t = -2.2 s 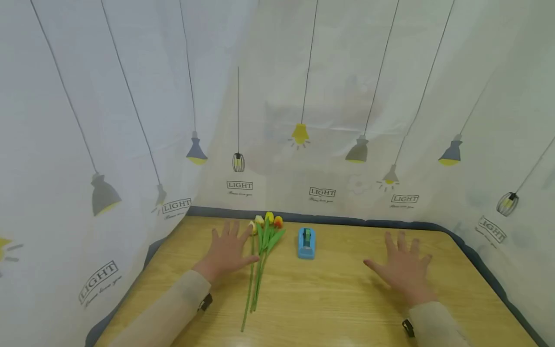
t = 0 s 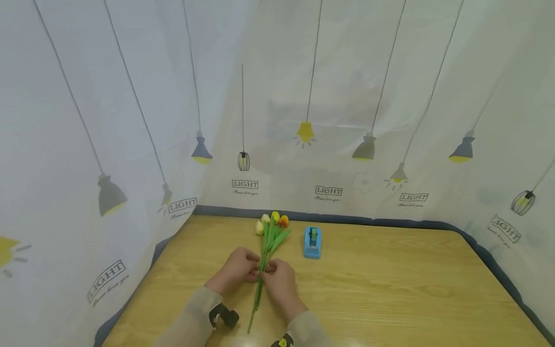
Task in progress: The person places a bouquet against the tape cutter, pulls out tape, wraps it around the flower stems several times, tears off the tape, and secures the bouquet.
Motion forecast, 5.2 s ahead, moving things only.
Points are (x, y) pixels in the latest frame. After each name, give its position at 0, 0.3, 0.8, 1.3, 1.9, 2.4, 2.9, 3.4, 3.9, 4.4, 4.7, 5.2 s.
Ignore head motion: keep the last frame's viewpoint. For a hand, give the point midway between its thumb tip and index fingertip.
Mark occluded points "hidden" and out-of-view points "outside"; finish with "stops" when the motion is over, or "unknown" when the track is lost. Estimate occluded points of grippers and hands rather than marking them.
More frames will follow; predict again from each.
bouquet of tulips: (268, 251) (267, 251) (268, 250) (264, 250) (259, 246) (256, 242) (267, 243) (281, 255) (282, 259) stops
left hand: (260, 257) (255, 242) (274, 244) (269, 249) (264, 249) (264, 243) (283, 244) (296, 254) (298, 256) (299, 259) (300, 257) (297, 261)
right hand: (265, 263) (262, 271) (265, 280) (268, 282) (270, 280) (276, 266) (304, 261) (321, 261) (322, 262) (322, 260) (322, 260) (321, 266)

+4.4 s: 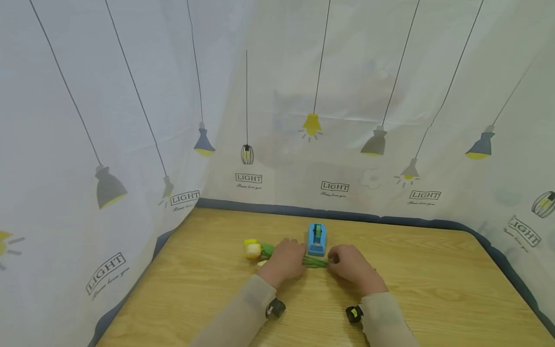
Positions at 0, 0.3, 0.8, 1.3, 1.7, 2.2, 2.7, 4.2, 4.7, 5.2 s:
left hand: (302, 257) (303, 255) (300, 259) (300, 263) (306, 259) (307, 231) stops
right hand: (326, 258) (326, 258) (325, 265) (326, 270) (325, 266) (325, 255) (329, 246) (317, 237) stops

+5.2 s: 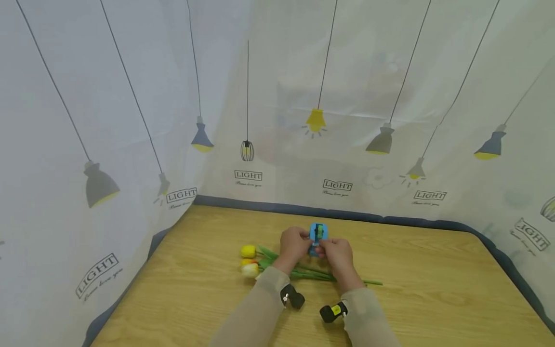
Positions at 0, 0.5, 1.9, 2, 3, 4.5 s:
right hand: (319, 240) (319, 244) (318, 252) (318, 253) (317, 262) (314, 278)

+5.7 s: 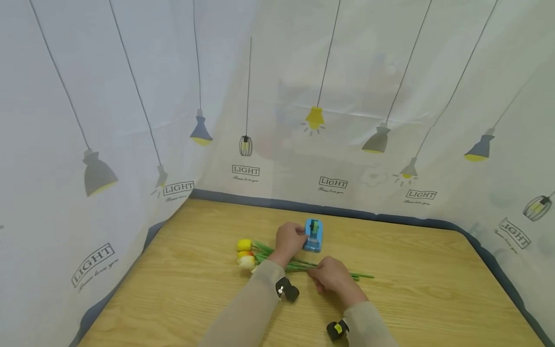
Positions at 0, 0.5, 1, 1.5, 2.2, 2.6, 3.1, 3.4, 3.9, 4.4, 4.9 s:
left hand: (307, 230) (307, 231) (307, 231) (307, 231) (306, 231) (307, 232) (307, 232) (307, 231) (305, 232) (307, 276) (304, 249)
right hand: (312, 273) (313, 271) (323, 262) (328, 267) (327, 269) (321, 269) (321, 272) (320, 274) (322, 270) stops

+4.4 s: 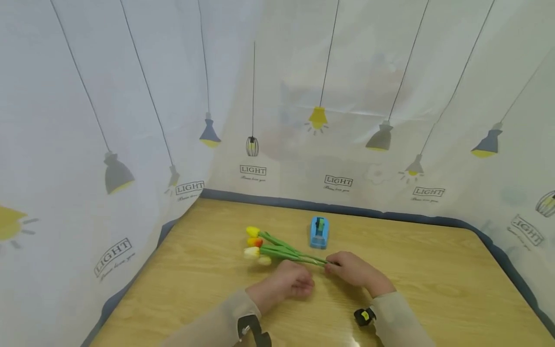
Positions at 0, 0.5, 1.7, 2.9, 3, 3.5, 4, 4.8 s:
bouquet of tulips: (289, 254) (288, 249) (288, 249) (288, 250) (288, 250) (287, 249) (287, 242) (287, 238)
left hand: (312, 271) (309, 245) (310, 246) (307, 248) (306, 248) (307, 243) (304, 239) (305, 236)

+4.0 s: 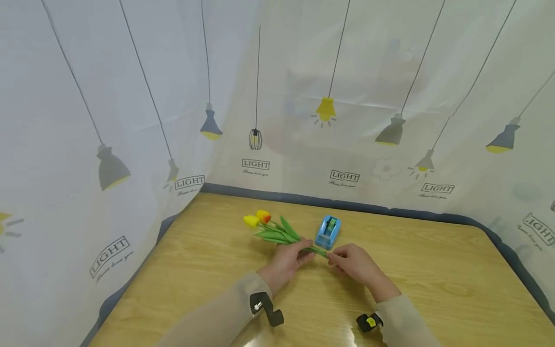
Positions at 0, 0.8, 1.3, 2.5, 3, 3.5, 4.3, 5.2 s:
bouquet of tulips: (291, 240) (292, 236) (295, 229) (294, 237) (296, 230) (299, 223) (294, 229) (296, 230)
left hand: (310, 237) (310, 234) (315, 228) (315, 236) (315, 229) (322, 227) (316, 231) (317, 236)
right hand: (327, 256) (327, 254) (331, 250) (334, 252) (333, 249) (334, 246) (328, 250) (332, 252)

